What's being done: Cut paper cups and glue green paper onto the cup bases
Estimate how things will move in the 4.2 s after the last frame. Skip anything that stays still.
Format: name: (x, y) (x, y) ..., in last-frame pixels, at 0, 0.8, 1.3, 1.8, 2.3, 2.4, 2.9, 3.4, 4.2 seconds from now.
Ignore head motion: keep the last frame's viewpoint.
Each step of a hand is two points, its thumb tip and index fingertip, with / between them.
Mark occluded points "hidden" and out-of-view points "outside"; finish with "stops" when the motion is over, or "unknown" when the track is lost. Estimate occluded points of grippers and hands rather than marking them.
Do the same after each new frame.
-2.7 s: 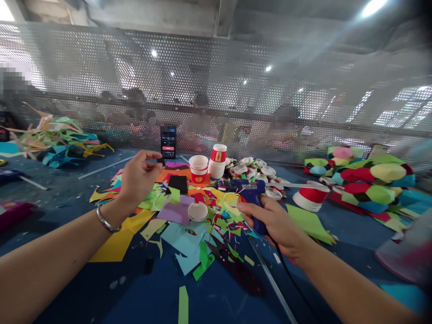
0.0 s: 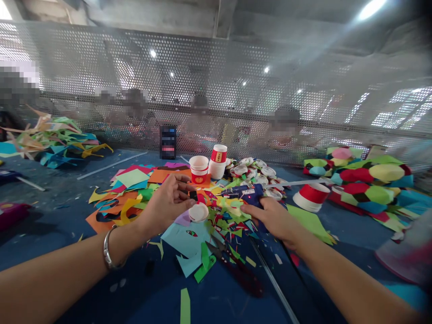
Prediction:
blue hot glue gun: (250, 195) (254, 202) (258, 207) stops
small black paper square: (193, 195) (194, 198) (195, 199) (198, 205) (202, 214) (203, 215) (202, 224) (204, 227) (206, 215)
small green paper piece: (206, 256) (206, 256) (206, 256) (213, 230) (209, 219) (209, 220) (208, 222) (209, 228) (214, 214)
left hand: (197, 202)/(190, 183) (197, 203)/(191, 185) (199, 205)/(194, 187) (202, 211)/(196, 191) (204, 224)/(204, 199) (204, 226)/(205, 201) (201, 229)/(208, 204) (204, 235)/(210, 207) (203, 217)/(207, 193)
right hand: (240, 204)/(255, 216) (248, 206)/(262, 216) (207, 279)/(204, 256) (219, 240)/(211, 232) (228, 235)/(216, 223) (228, 236)/(216, 224) (226, 242)/(215, 231) (219, 240)/(206, 224) (222, 230)/(216, 212)

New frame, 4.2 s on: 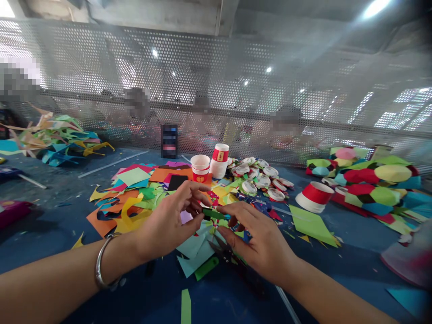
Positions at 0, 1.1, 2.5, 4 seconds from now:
small black paper square: (208, 214) (214, 216) (215, 216) (209, 205)
small green paper piece: (215, 214) (219, 225) (214, 226) (208, 216)
left hand: (204, 217)/(208, 192) (217, 232)/(215, 223) (218, 215)/(211, 227) (212, 214)/(204, 213)
right hand: (224, 230)/(218, 212) (220, 227)/(224, 232) (218, 228)/(221, 236) (229, 217)/(231, 224)

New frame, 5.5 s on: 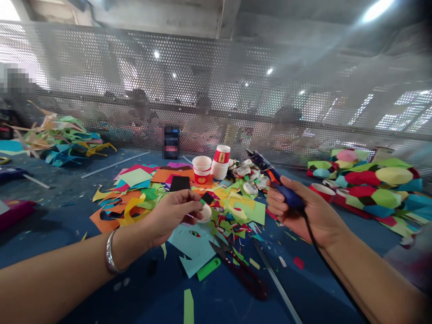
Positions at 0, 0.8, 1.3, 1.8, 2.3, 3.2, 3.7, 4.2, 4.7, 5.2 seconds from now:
blue hot glue gun: (282, 187) (268, 198) (254, 203) (250, 206) (251, 207) (258, 200) (262, 204) (250, 204) stops
small black paper square: (201, 204) (206, 200) (205, 199) (206, 200) (205, 201) (206, 201) (208, 202) (217, 210) (221, 219) (221, 225)
small green paper piece: (203, 202) (200, 200) (200, 199) (200, 200) (200, 201) (201, 200) (202, 202) (211, 210) (216, 221) hidden
left hand: (206, 203)/(201, 205) (202, 195)/(199, 197) (202, 196)/(198, 197) (203, 197)/(200, 197) (203, 197)/(199, 199) (203, 196)/(199, 198) (203, 199)/(201, 201) (212, 209)/(209, 208) (220, 225)/(218, 217) (219, 235)/(224, 225)
right hand: (279, 180)/(278, 188) (250, 200)/(262, 221) (241, 214)/(232, 205) (240, 216)/(233, 215) (239, 217)/(235, 220) (244, 206)/(254, 219) (250, 203)/(270, 222) (228, 220)/(229, 225) (226, 225)/(231, 235) (225, 233)/(233, 241)

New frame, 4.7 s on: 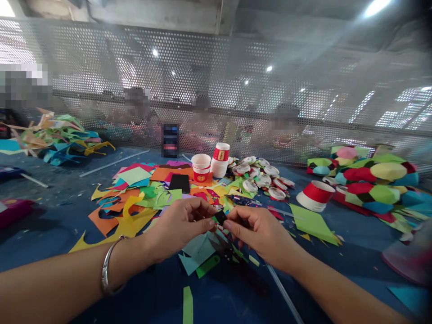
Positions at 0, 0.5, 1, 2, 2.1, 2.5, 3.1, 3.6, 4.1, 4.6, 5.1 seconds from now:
small black paper square: (220, 217) (220, 223) (220, 222) (210, 205) (210, 206) (209, 213) (212, 226) (213, 223) (215, 221) (217, 218) (219, 214)
green paper strip: (208, 265) (208, 265) (208, 265) (208, 265) (208, 265) (212, 247) (218, 233) (221, 235) (223, 223) (210, 208) (215, 210)
left hand: (219, 223)/(217, 215) (218, 233)/(223, 223) (220, 232)/(222, 228) (214, 214)/(208, 213) (214, 215)/(209, 214) (208, 222)/(210, 222) (207, 230)/(213, 241) (216, 237)/(217, 243) (217, 224)/(216, 236) (218, 213)/(219, 211) (210, 220)/(211, 199)
right hand: (225, 223)/(230, 232) (224, 230)/(232, 238) (224, 229)/(231, 236) (223, 265)/(219, 261) (224, 267)/(220, 263) (228, 254)/(224, 252) (232, 237)/(230, 236) (233, 238)/(230, 237) (230, 226)/(229, 222) (223, 226)/(224, 225) (228, 218)/(227, 223)

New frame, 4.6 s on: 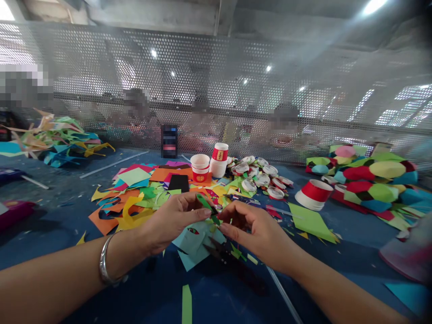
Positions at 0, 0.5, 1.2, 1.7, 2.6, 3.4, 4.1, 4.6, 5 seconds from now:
small black paper square: (215, 217) (217, 213) hidden hidden (214, 216) (212, 207) stops
green paper strip: (208, 207) (213, 209) (225, 208) (220, 208) (210, 209) stops
white paper cup base: (200, 208) (200, 208) (207, 207) (216, 213) (214, 205) (210, 202) (212, 205) (215, 209) (215, 209)
left hand: (216, 212)/(217, 210) (208, 219)/(210, 198) (203, 217)/(200, 215) (220, 226)/(218, 219) (216, 208)/(206, 216) (213, 204)/(199, 201) (212, 205)/(199, 199) (214, 208)/(206, 203) (214, 209)/(206, 203)
right hand: (221, 225)/(222, 224) (225, 217)/(225, 222) (234, 209)/(233, 211) (231, 214)/(226, 214) (219, 227)/(215, 212) (221, 217)/(220, 202) (218, 220)/(223, 204) stops

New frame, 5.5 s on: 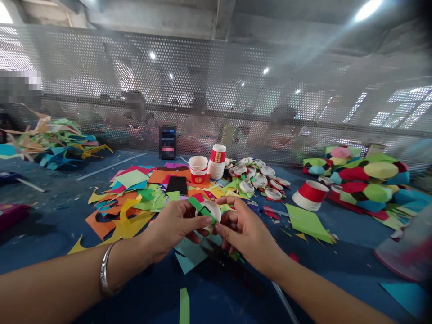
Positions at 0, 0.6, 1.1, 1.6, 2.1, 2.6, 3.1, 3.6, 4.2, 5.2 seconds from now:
small black paper square: (204, 212) (204, 211) (203, 211) (203, 211) (203, 211) (206, 209) (208, 208) (207, 209) (207, 209) (215, 221)
green paper strip: (203, 211) (202, 210) (202, 210) (203, 210) (204, 210) (206, 209) (208, 208) (207, 208) (207, 208) (220, 222)
white paper cup base: (210, 214) (209, 213) (210, 213) (210, 213) (210, 213) (210, 211) (208, 205) (207, 204) (209, 208) (216, 217)
left hand: (217, 219)/(213, 216) (215, 212)/(214, 217) (217, 221)/(216, 219) (216, 222)/(217, 219) (217, 222)/(219, 218) (215, 216)/(215, 219) (211, 205)/(210, 213) (208, 205)/(211, 211) (212, 210)/(213, 214) (210, 212)/(209, 209)

